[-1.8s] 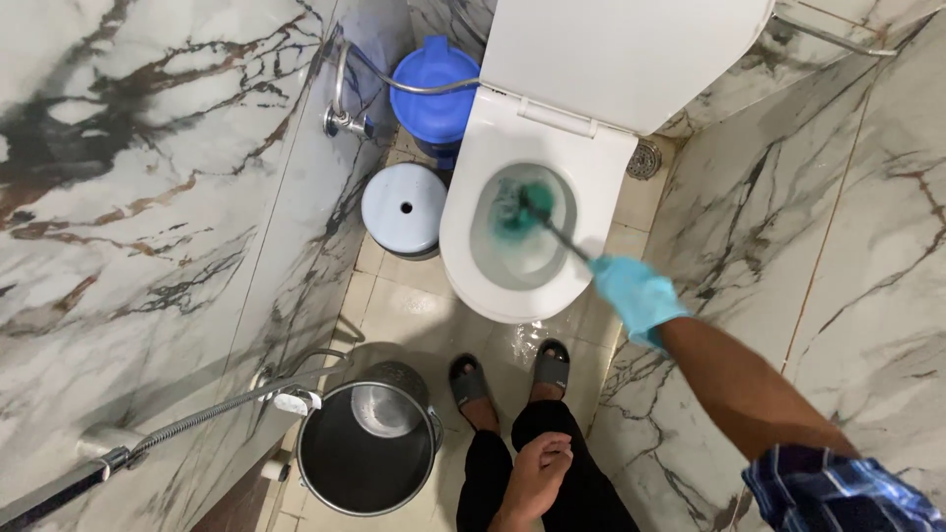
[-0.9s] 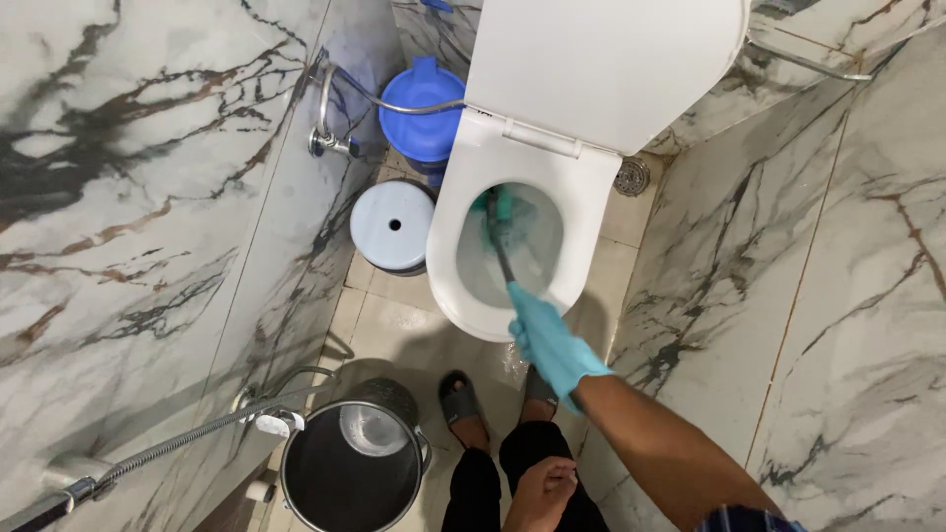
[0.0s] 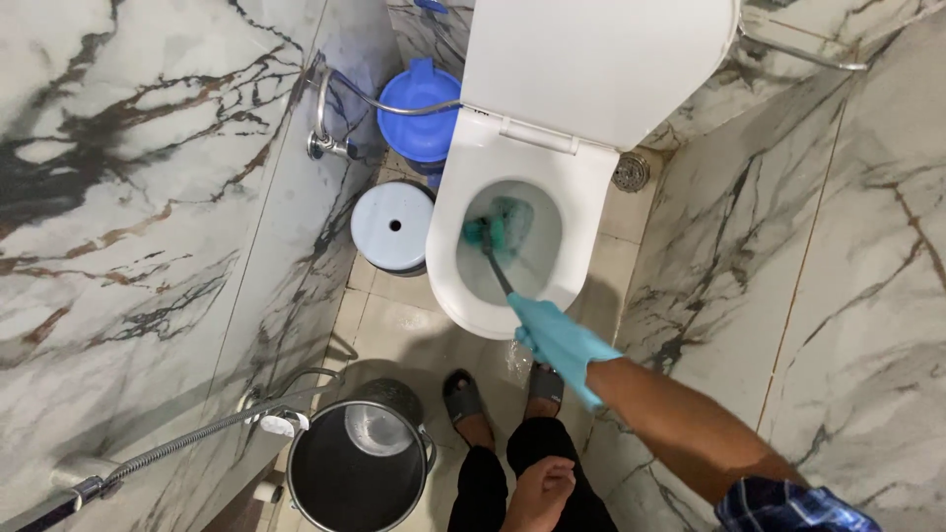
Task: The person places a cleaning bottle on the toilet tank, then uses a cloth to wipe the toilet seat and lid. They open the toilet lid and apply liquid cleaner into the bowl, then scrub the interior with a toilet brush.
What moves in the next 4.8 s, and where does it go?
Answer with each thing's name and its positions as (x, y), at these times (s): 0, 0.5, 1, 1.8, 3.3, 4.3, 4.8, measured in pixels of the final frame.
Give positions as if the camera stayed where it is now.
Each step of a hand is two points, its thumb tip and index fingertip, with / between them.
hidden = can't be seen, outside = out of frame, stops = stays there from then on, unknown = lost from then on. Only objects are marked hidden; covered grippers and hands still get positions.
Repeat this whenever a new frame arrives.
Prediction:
toilet brush with green bristles: (497, 270) (509, 253) (502, 261) (506, 262) (503, 273) (484, 277) (508, 266)
left hand: (567, 475)/(566, 465) (558, 468)/(557, 461) (492, 366)/(491, 353) (472, 361)/(469, 347) (469, 369)/(466, 358) (468, 391)/(466, 379) (470, 395)/(467, 386)
right hand: (515, 289)/(517, 317) (523, 289)/(525, 314) (520, 295)/(521, 318) (530, 294)/(525, 306) (538, 304)/(536, 317) (503, 308)/(513, 305) (541, 311)/(541, 291)

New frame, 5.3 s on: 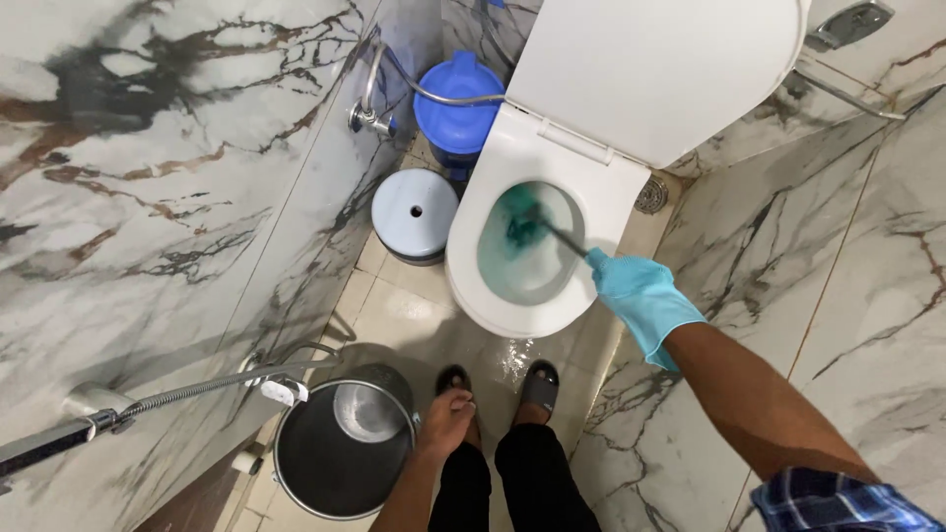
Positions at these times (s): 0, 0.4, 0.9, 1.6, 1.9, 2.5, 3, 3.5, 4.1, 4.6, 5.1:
toilet brush with green bristles: (563, 238) (555, 247) (562, 246) (556, 215) (562, 202) (556, 177) (550, 181) (544, 176) (541, 175) (543, 184) (533, 251)
left hand: (470, 405)/(468, 395) (474, 409)/(474, 401) (474, 405)/(479, 394) (494, 368)/(492, 364) (529, 346)/(526, 343) (532, 369)/(533, 371) (530, 354)/(529, 354) (530, 360)/(528, 360) (529, 364)/(527, 365) stops
right hand: (596, 273)/(593, 262) (579, 264)/(584, 261) (573, 287)/(572, 266) (573, 235)/(569, 222) (586, 221)/(576, 212) (578, 185)/(569, 179) (564, 201)/(553, 192) (570, 190)/(559, 183) (558, 189)/(551, 182) (548, 208)/(546, 196) (544, 296)/(545, 311)

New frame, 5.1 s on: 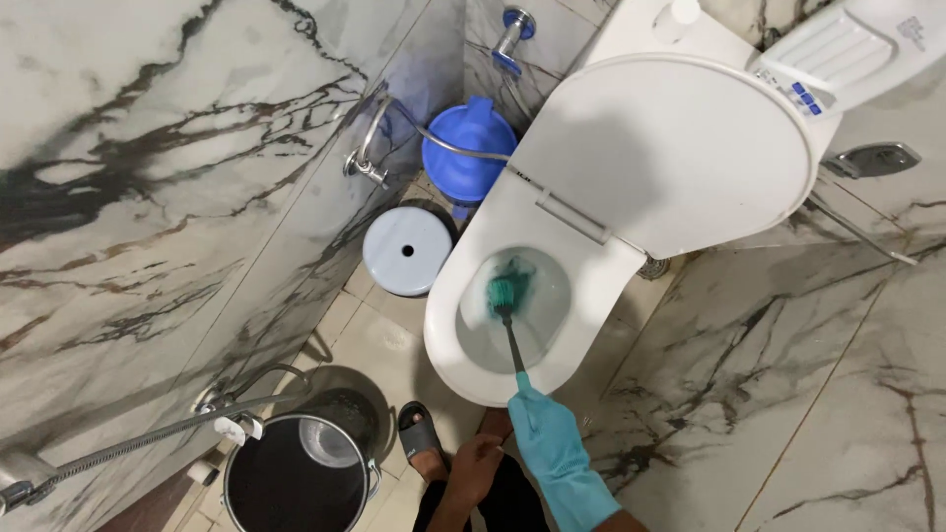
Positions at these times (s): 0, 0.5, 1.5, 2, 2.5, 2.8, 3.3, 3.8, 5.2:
toilet brush with green bristles: (513, 344) (534, 364) (550, 341) (543, 335) (518, 352) (523, 360) (544, 332) (524, 345) (529, 339)
left hand: (499, 446)/(497, 442) (482, 471)/(483, 465) (475, 487)/(479, 481) (466, 502)/(466, 494) (465, 501)/(464, 497) (470, 503)/(469, 496) (467, 505)/(472, 496) (473, 513)/(476, 506) (455, 496)/(455, 489)
right hand: (515, 399)/(516, 409) (575, 487)/(588, 475) (539, 428)/(550, 429) (526, 410)/(541, 416) (617, 379)/(592, 408) (616, 418)/(614, 447) (606, 398)/(601, 409) (596, 382)/(582, 414) (525, 397)/(532, 406)

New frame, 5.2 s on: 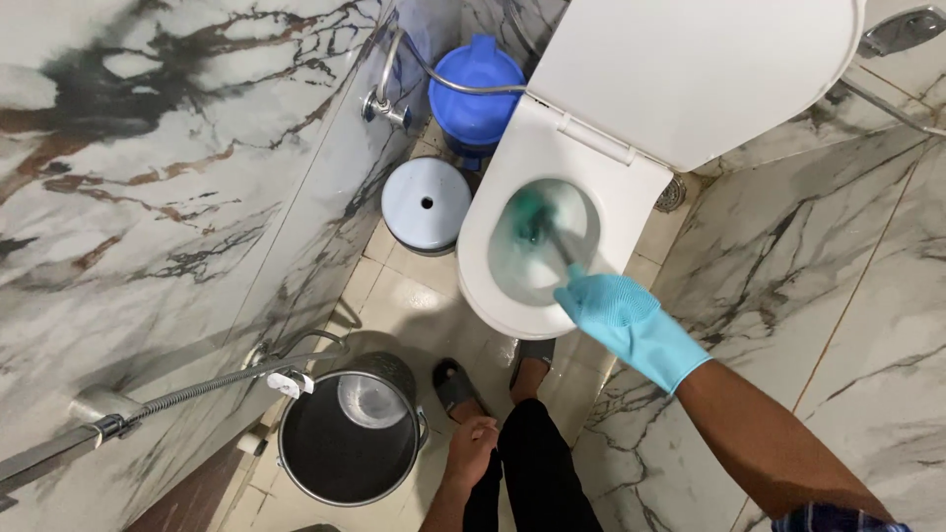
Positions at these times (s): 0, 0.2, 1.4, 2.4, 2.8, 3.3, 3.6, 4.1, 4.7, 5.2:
toilet brush with green bristles: (557, 245) (556, 287) (564, 248) (561, 249) (552, 263) (562, 253) (565, 315) (546, 275) (572, 261) (556, 234)
left hand: (494, 426)/(492, 422) (496, 424)/(497, 422) (502, 420)/(501, 420) (503, 429)/(499, 423) (499, 430)/(497, 427) (493, 423)/(492, 421) (502, 428)/(502, 427) (500, 417)/(504, 417) (510, 422)/(511, 421) (513, 424)/(510, 424)
right hand: (560, 299)/(566, 312) (560, 320)/(570, 325) (577, 271)/(587, 290) (577, 278)/(565, 288) (587, 288)/(576, 315) (594, 298)/(580, 272) (624, 373)/(606, 339) (611, 312)/(613, 312) (609, 278)/(607, 276) (646, 296)/(640, 291)

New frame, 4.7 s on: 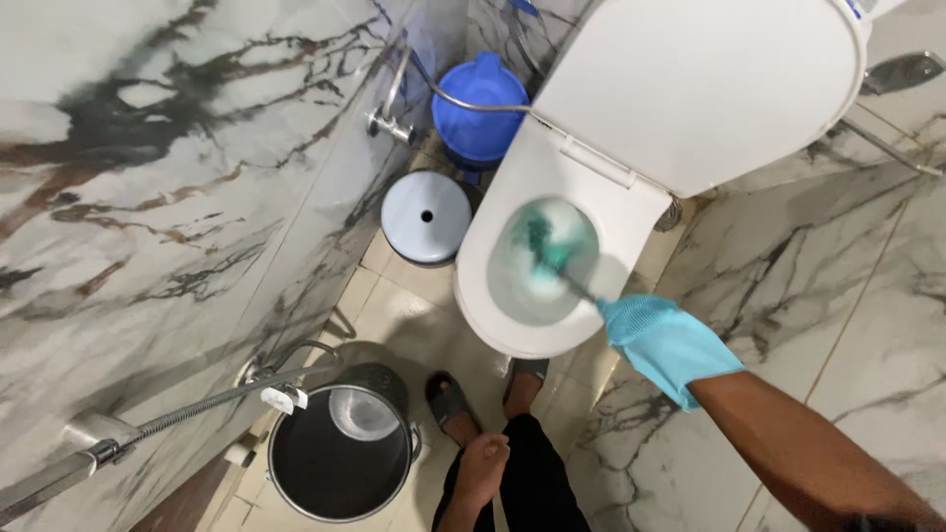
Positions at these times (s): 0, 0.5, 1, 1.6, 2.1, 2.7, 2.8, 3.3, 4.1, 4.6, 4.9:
toilet brush with green bristles: (573, 285) (558, 255) (572, 275) (552, 306) (547, 305) (550, 283) (550, 274) (559, 273) (549, 345) (527, 304) (596, 283)
right hand: (610, 305)/(608, 302) (645, 323)/(639, 316) (586, 304)/(582, 294) (576, 345)/(574, 334) (575, 356)/(571, 336) (567, 338)/(566, 324) (565, 345)/(565, 329) (571, 317)/(584, 328) (594, 415)/(587, 374) (542, 346)/(539, 362) (601, 320)/(591, 305)

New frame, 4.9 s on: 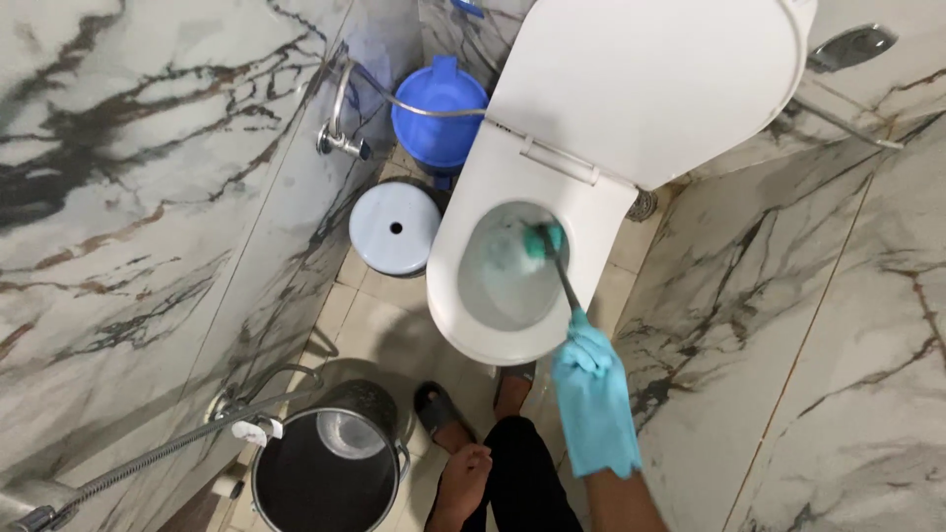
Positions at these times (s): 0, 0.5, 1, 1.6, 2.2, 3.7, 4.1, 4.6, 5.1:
toilet brush with green bristles: (563, 278) (546, 275) (568, 269) (555, 261) (521, 278) (552, 271) (550, 273) (584, 259) (561, 323)
right hand: (570, 316)/(561, 301) (573, 323)/(565, 307) (588, 312)/(586, 286) (581, 298)/(572, 289) (543, 341)/(547, 323) (599, 301)/(608, 307) (603, 311)/(604, 310) (597, 322)/(587, 312) (597, 346)/(578, 324)

